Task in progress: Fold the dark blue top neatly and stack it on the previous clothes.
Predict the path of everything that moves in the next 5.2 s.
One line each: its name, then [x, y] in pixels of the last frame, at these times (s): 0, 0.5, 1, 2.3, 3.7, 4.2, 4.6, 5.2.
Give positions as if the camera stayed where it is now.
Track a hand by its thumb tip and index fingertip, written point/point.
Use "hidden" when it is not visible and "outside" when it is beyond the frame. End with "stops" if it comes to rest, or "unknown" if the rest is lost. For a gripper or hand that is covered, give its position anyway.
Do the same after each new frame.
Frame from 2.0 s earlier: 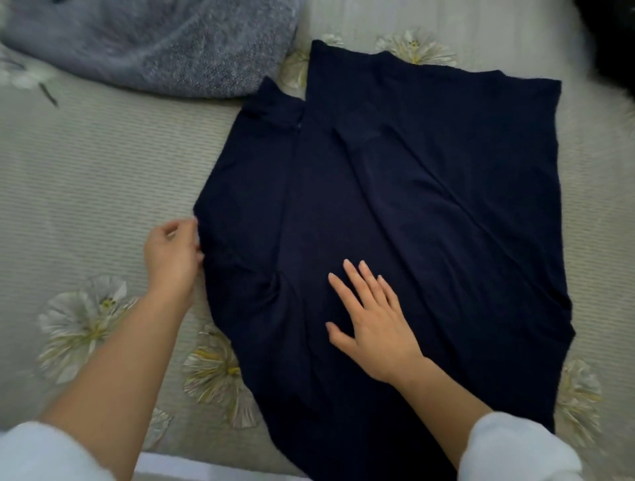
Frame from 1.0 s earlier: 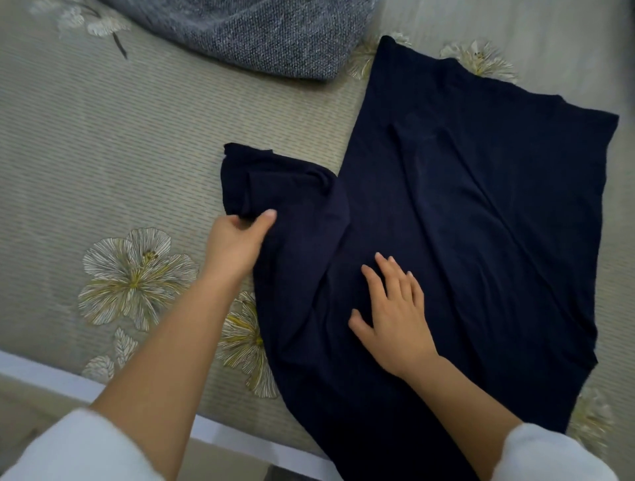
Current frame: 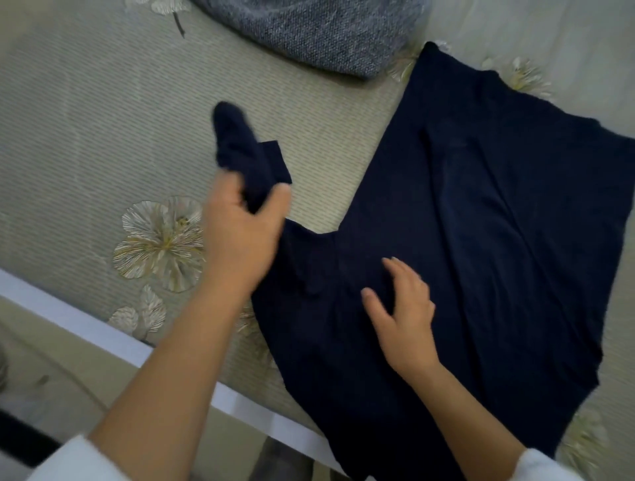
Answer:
dark blue top: [451, 263] [467, 265] [463, 254] [474, 274] [489, 303] [475, 370] [513, 331] [478, 273]
left hand: [284, 182]/[274, 186] [408, 334]/[409, 287] [404, 332]/[397, 286] [389, 299]/[378, 259] [383, 405]/[366, 398] outside/[346, 469] [486, 309]/[428, 289] [365, 273]/[336, 251]
right hand: [367, 289]/[383, 256] [459, 282]/[479, 257] [409, 212]/[407, 208] [488, 278]/[508, 242] outside/[518, 433] outside outside/[600, 348] [562, 347]/[585, 331]

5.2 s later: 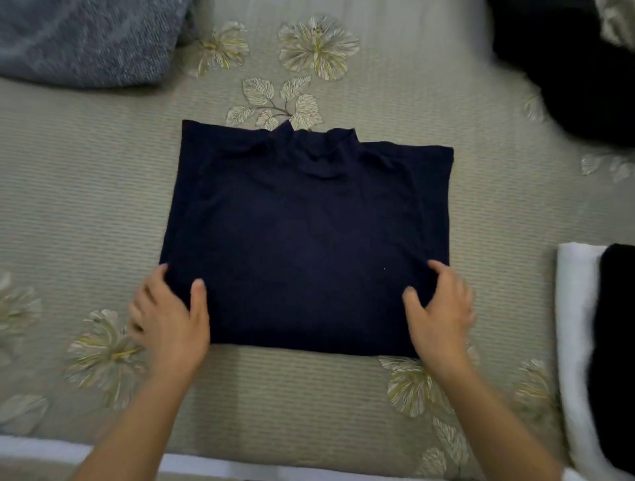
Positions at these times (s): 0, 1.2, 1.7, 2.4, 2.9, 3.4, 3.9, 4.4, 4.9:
dark blue top: [310, 243] [312, 247] [302, 247] [255, 247] [253, 244] [207, 251] [225, 248] [256, 318] [263, 315]
left hand: [195, 281]/[163, 269] [406, 340]/[374, 287] [431, 360]/[410, 302] [317, 339]/[329, 326] [299, 346]/[298, 345] [152, 339]/[174, 341] [167, 317]/[161, 294] [155, 315]/[126, 301] [133, 273]/[129, 278]
right hand: [408, 287]/[427, 263] [457, 274]/[449, 285] [411, 195]/[425, 191] [304, 168]/[355, 167] [333, 165]/[340, 170] [228, 168]/[233, 170] [307, 214]/[316, 222] [343, 256]/[339, 257] [329, 220]/[340, 214]

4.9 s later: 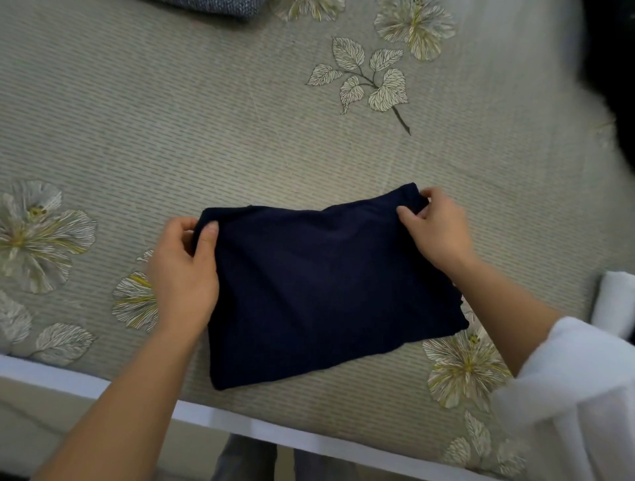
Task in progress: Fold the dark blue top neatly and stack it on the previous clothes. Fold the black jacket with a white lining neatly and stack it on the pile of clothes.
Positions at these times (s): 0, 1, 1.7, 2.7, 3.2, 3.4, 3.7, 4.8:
dark blue top: [327, 288] [312, 279] [347, 305] [589, 352] [562, 350] [555, 343] [533, 337] outside
left hand: [210, 219]/[204, 223] [244, 291]/[213, 250] [287, 355]/[276, 310] outside outside outside outside [530, 168]/[516, 141]
right hand: [404, 206]/[411, 202] [392, 266]/[403, 230] [512, 395]/[517, 371] outside outside outside outside outside

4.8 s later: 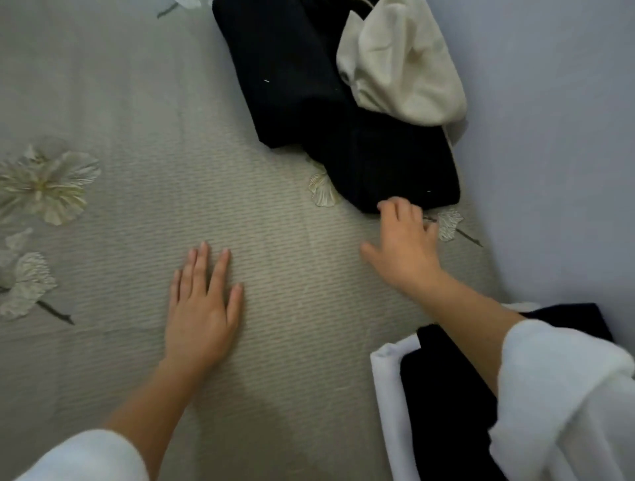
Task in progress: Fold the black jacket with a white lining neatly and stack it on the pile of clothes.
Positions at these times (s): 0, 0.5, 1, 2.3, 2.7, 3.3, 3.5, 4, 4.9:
black jacket with cream hood: [337, 89] [338, 127] [245, 236] outside outside hidden hidden hidden hidden
left hand: [239, 283]/[223, 251] [228, 283]/[223, 251] [163, 344]/[115, 295] outside unknown
right hand: [364, 238]/[379, 203] [325, 185]/[329, 164] [262, 394]/[235, 356] outside unknown

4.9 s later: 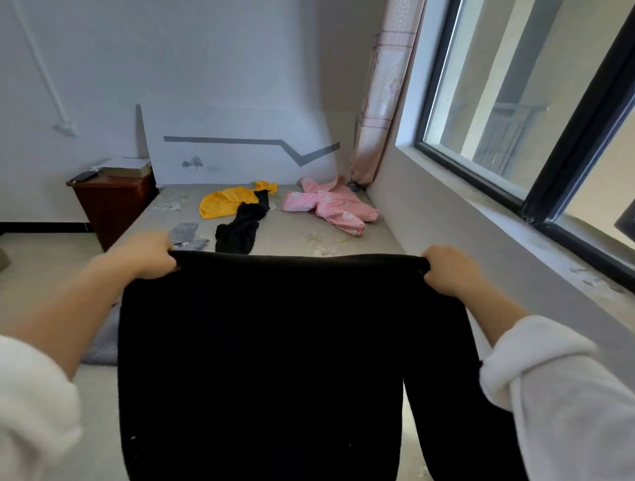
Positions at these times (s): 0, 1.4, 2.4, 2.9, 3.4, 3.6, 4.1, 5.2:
black jacket with cream hood: [288, 367] [284, 409] [290, 390] [301, 383] [292, 386] [287, 394] [282, 393] [264, 398]
left hand: [171, 265]/[162, 270] outside [320, 432]/[298, 400] [323, 428]/[308, 406] [377, 478]/[373, 453] outside/[360, 475] [287, 456]/[298, 451] [108, 480]/outside
right hand: [428, 273]/[426, 266] outside/[362, 467] [419, 394]/[431, 389] [413, 361]/[412, 360] [341, 333]/[350, 320] [319, 380]/[320, 365] [319, 433]/[314, 397] outside/[184, 449]

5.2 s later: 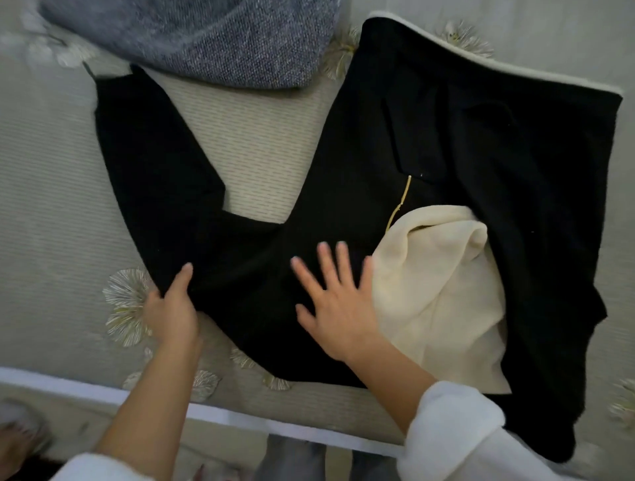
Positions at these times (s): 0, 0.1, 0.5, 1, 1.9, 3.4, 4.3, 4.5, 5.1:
black jacket with cream hood: [437, 228] [438, 228] [440, 225] [451, 229] [448, 230] [464, 262] [481, 375] [461, 336] [461, 315]
left hand: [193, 265]/[180, 261] [190, 246]/[190, 240] [160, 189]/[151, 181] [393, 302]/[405, 264] [374, 293]/[370, 249] [358, 356]/[397, 334] [406, 316]/[396, 295] [397, 231]/[382, 220] [443, 261]/[445, 225]
right hand: [296, 305]/[296, 257] [292, 335]/[276, 288] [353, 276]/[345, 256] [482, 256]/[495, 239] [461, 209]/[504, 168] [516, 400]/[505, 361] [629, 371]/[630, 361] [591, 285]/[591, 270] [536, 273]/[563, 239]

